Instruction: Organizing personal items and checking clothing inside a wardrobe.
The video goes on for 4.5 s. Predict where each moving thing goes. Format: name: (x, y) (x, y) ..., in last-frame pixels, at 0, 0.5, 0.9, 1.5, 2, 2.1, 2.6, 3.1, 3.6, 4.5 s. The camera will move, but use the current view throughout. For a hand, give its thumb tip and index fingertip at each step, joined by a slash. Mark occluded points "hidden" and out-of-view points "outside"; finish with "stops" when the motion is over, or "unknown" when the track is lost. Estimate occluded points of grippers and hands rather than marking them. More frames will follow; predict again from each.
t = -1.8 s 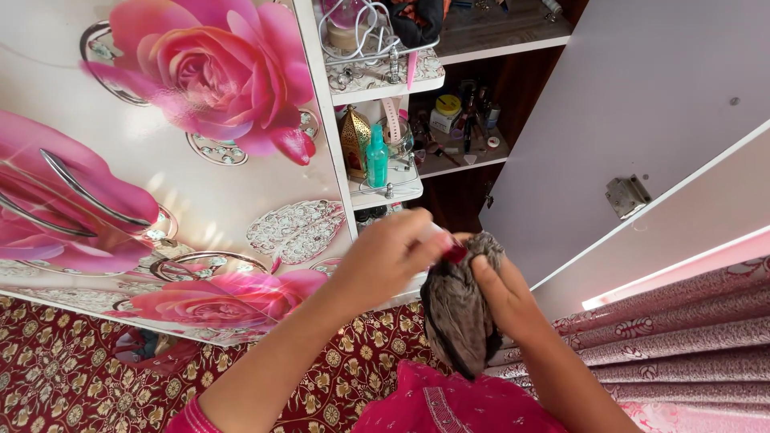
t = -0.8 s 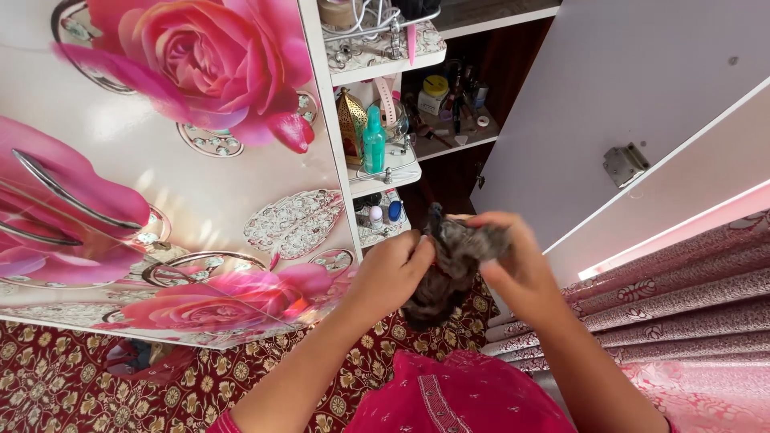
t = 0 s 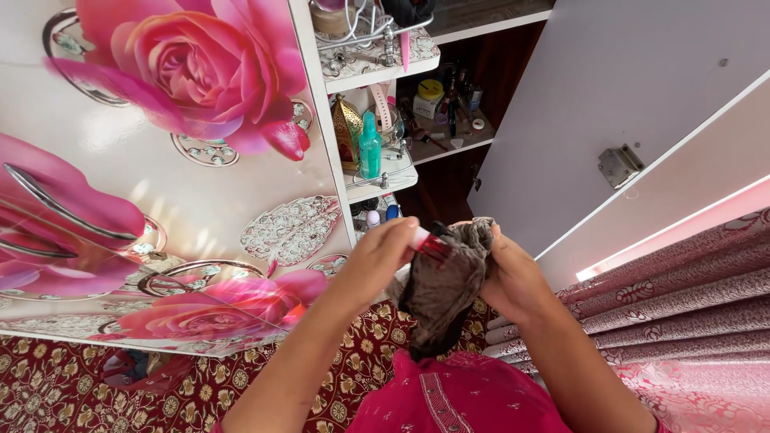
small red bottle with white cap: (426, 243) (407, 260) (431, 250) (435, 253) (438, 255) (440, 259) (468, 235) (445, 236) hidden hidden
grey and black patterned cloth: (446, 284) (447, 260) (436, 277) (460, 241) (440, 290) (437, 294) (445, 265) (447, 251) (476, 246) (471, 241)
left hand: (411, 225)/(423, 237) (387, 244)/(405, 239) (415, 232)/(419, 237) (429, 227)/(411, 247) (449, 252)/(422, 256) (456, 266)/(425, 259) (398, 231)/(394, 221) (430, 249)/(431, 221) (453, 248)/(448, 226) (436, 227)/(432, 216)
right hand: (498, 222)/(458, 227) (499, 245)/(476, 198) (438, 250)/(422, 243) (442, 270)/(433, 256) (456, 233)/(440, 243) (447, 243)/(433, 252) (481, 238)/(452, 230) (460, 241)/(442, 233) (481, 235)/(467, 225) (454, 241)/(449, 222)

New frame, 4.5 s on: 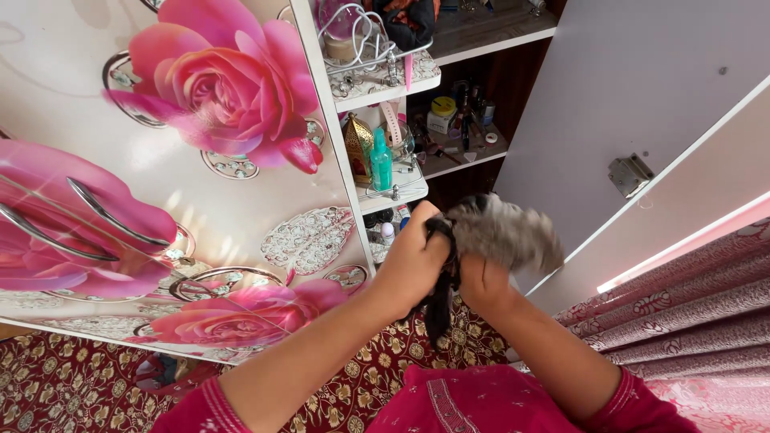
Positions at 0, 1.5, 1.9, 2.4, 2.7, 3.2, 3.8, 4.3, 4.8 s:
small red bottle with white cap: hidden (443, 239) (462, 228) (454, 234) (475, 222) (495, 217) hidden hidden (454, 271)
grey and black patterned cloth: (484, 244) (471, 264) (463, 265) (458, 277) (450, 264) (466, 281) (462, 269) (462, 278) (457, 290)
left hand: (447, 229)/(444, 219) (427, 209)/(435, 210) (405, 209)/(418, 206) (442, 260)/(427, 203) (389, 225)/(417, 216) (436, 299)/(445, 277) (445, 246)/(447, 236) (453, 248)/(450, 249) (456, 259)/(449, 252)
right hand: (467, 245)/(462, 226) (460, 244)/(458, 230) (487, 225)/(472, 219) (473, 222)/(460, 217) (474, 221)/(467, 221) (450, 238)/(447, 229) (453, 258)/(451, 241) (459, 277)/(445, 263) (467, 246)/(451, 244)

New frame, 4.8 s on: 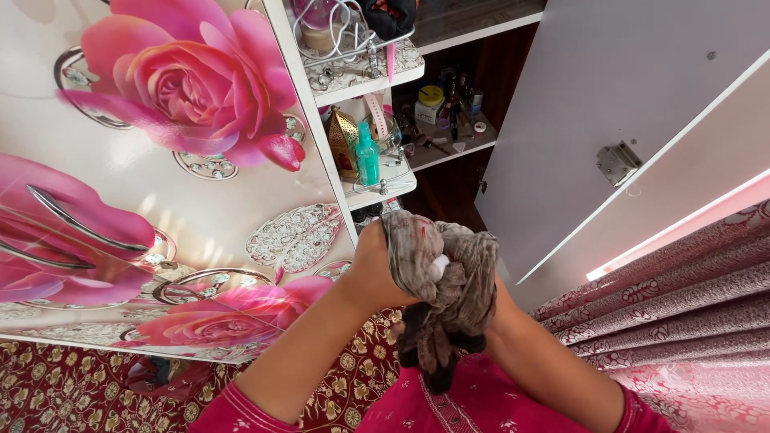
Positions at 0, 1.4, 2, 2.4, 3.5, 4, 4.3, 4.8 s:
small red bottle with white cap: (439, 267) (371, 248) (252, 264) (396, 250) (444, 227) (448, 229) (442, 231) hidden
grey and black patterned cloth: (443, 286) (385, 274) (307, 271) (415, 265) (464, 256) (442, 267) (460, 263) (459, 263)
left hand: (440, 256)/(433, 249) (363, 253)/(359, 234) (245, 262)/(290, 236) (388, 268)/(386, 250) (413, 256)/(402, 223) (397, 217)/(402, 219) (426, 239)/(417, 228) (425, 232)/(421, 232)
right hand: (452, 241)/(436, 239) (447, 263)/(441, 248) (456, 226)/(438, 219) (417, 274)/(410, 224) (461, 208)/(451, 211) (440, 217)/(421, 213) (429, 219)/(420, 220) (447, 251)/(441, 240)

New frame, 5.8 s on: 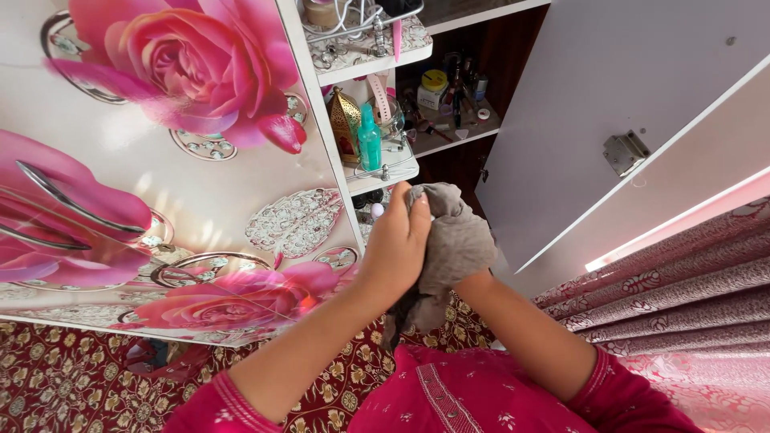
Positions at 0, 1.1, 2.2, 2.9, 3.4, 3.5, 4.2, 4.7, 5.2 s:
small red bottle with white cap: hidden (439, 219) (448, 226) (439, 207) (434, 203) (418, 192) hidden hidden hidden
grey and black patterned cloth: (448, 250) (454, 270) (464, 254) (459, 267) (463, 263) (464, 263) (450, 253) (448, 251) (445, 248)
left hand: (427, 203)/(422, 203) (433, 215)/(418, 198) (444, 219)/(430, 218) (416, 186)/(421, 200) (415, 178)/(419, 193) (398, 166)/(401, 183) outside (292, 4)/outside outside
right hand: (420, 215)/(426, 194) (434, 231)/(443, 214) (437, 225)/(421, 218) (434, 236)/(438, 215) (445, 221)/(436, 210) (443, 222)/(434, 211) (444, 271)/(435, 256) (476, 281)/(464, 262) (493, 286)/(477, 265)

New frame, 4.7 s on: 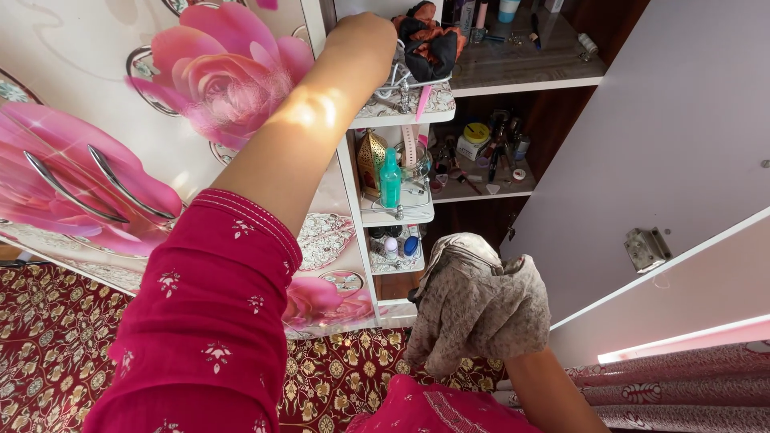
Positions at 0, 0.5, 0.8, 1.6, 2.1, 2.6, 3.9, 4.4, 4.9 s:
grey and black patterned cloth: (478, 304) (475, 300) (489, 317) (472, 312) (458, 316) (456, 315) (491, 325) (463, 326) (481, 304)
left hand: (370, 58)/(375, 49) (374, 54)/(380, 45) (432, 165)/(450, 150) (465, 301)/(482, 272) (464, 363)/(440, 269) (442, 331)/(434, 273) (464, 369)/(458, 276) (458, 325)/(458, 295) (440, 309)/(415, 277)
right hand: (503, 342)/(492, 319) (520, 351)/(506, 325) (541, 311)/(526, 283) (467, 348)/(479, 301) (476, 326)/(472, 282) (491, 323)/(507, 285) (497, 345)/(525, 302) (485, 365)/(491, 301) (547, 300)/(561, 285)

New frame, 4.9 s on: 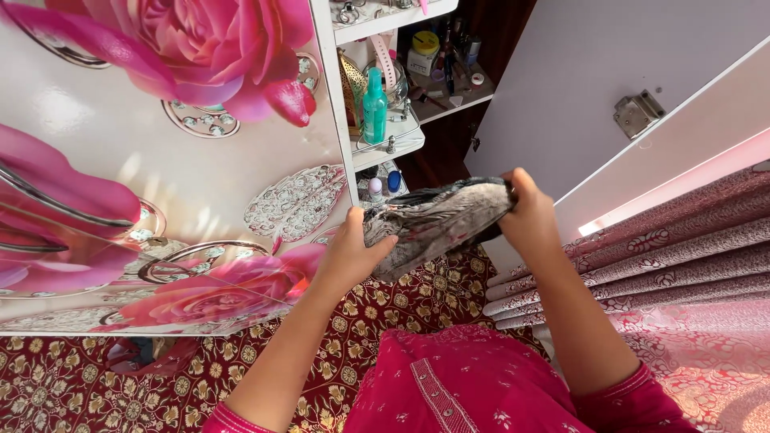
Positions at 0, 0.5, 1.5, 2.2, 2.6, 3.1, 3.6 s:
grey and black patterned cloth: (433, 224) (392, 241) (442, 232) (426, 228) (412, 208) (420, 213) (428, 254)
left hand: (395, 239)/(362, 215) (355, 207)/(388, 205) (398, 239)/(373, 198) (448, 259)/(413, 165) (434, 250)/(408, 195) (419, 221)/(418, 195) (405, 260)/(423, 211)
right hand: (493, 203)/(502, 186) (462, 335)/(424, 285) (470, 226)/(470, 197) (451, 247)/(448, 206) (465, 219)/(457, 203) (489, 195)/(470, 191) (461, 240)/(425, 245)

